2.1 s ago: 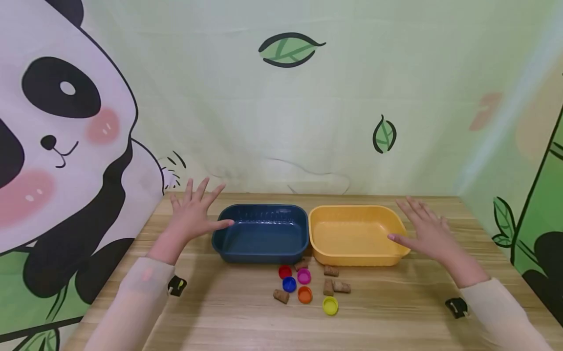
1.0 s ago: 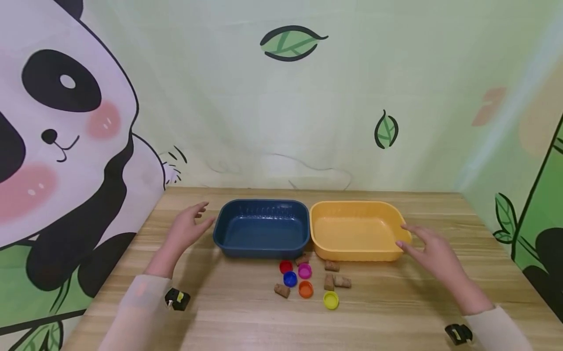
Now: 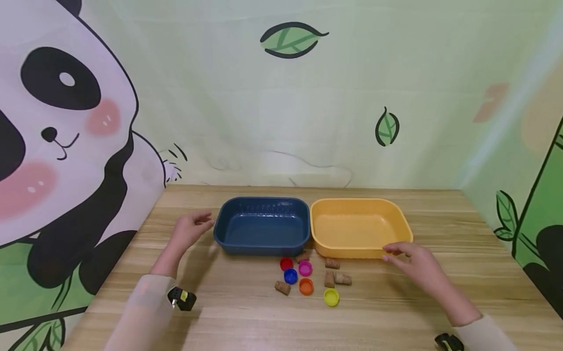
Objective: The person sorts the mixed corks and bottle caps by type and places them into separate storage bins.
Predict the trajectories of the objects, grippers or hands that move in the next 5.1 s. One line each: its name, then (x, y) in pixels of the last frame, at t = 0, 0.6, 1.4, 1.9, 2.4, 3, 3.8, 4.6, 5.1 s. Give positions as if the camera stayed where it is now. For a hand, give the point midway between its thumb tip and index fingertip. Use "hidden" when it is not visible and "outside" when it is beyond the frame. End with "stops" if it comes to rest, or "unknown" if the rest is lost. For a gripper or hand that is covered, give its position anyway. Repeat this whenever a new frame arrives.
pale brown cork: (343, 279) (343, 279) (343, 279) (343, 279) (342, 279) (342, 279) (348, 270) (352, 253) (353, 238)
right hand: (371, 248) (357, 256) (341, 266) (334, 269) (332, 271) (333, 271) (341, 264) (345, 248) (346, 236)

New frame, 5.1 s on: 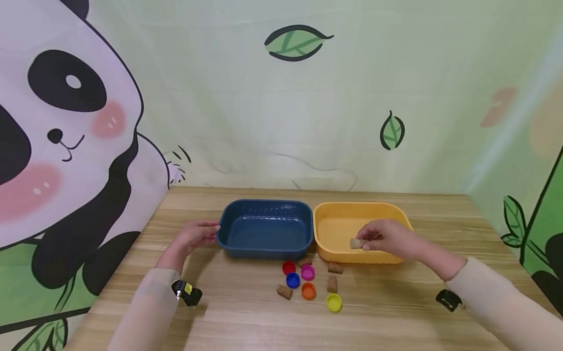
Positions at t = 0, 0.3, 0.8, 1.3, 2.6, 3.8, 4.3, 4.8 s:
pale brown cork: (357, 243) (358, 232) (360, 218) (359, 205) (361, 194) (358, 205) (358, 210) (357, 216)
right hand: (350, 240) (352, 230) (353, 216) (352, 204) (352, 194) (348, 203) (350, 207) (349, 213)

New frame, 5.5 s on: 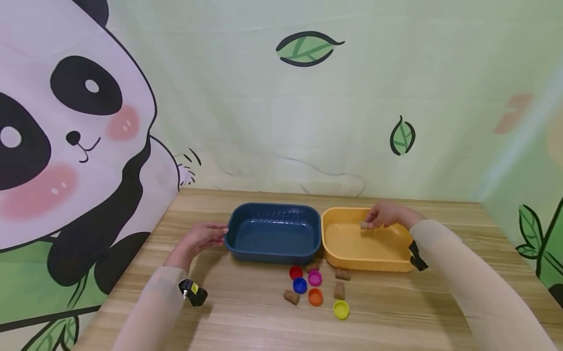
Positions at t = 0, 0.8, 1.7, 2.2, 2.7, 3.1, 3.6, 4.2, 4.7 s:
right hand: (358, 222) (359, 226) (358, 229) (358, 230) (357, 231) (359, 229) (361, 225) (366, 210) (369, 203)

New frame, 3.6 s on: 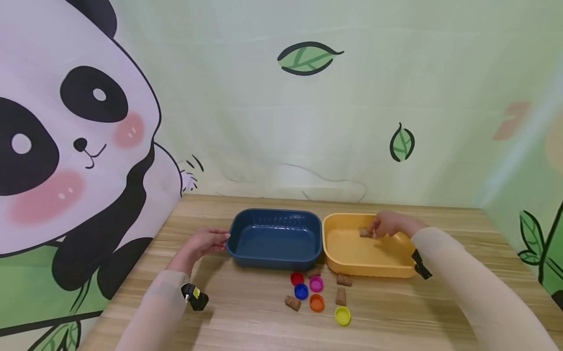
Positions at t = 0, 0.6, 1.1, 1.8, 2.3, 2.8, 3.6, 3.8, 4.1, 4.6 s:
right hand: (362, 230) (367, 215) (369, 208) (365, 223) (364, 243) (353, 264) (341, 274) (341, 274) (340, 275) (339, 278)

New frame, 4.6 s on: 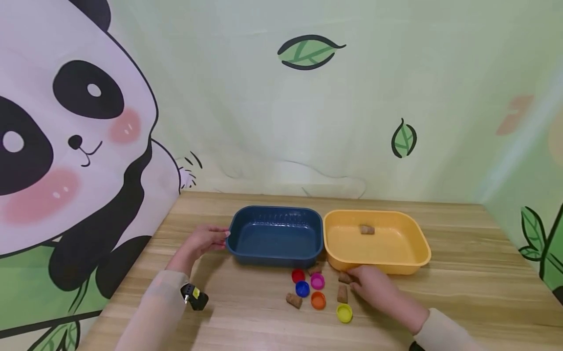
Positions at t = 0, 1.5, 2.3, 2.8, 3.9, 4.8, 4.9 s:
brown cork: (346, 278) (352, 280) (360, 280) (371, 281) (389, 263) (400, 229) (402, 225)
right hand: (340, 275) (344, 275) (352, 276) (363, 275) (381, 259) (393, 227) (394, 223)

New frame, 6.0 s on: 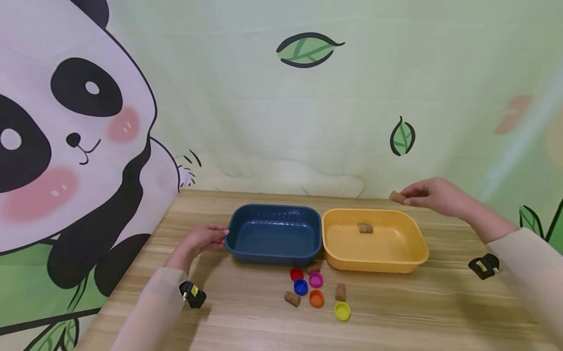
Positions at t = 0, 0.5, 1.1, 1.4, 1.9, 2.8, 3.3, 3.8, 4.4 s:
brown cork: (398, 198) (393, 197) (380, 200) (374, 204) (366, 210) (359, 224) (354, 231) (351, 233) (353, 239)
right hand: (390, 197) (385, 195) (371, 199) (364, 202) (358, 208) (352, 220) (349, 225) (345, 229) (346, 233)

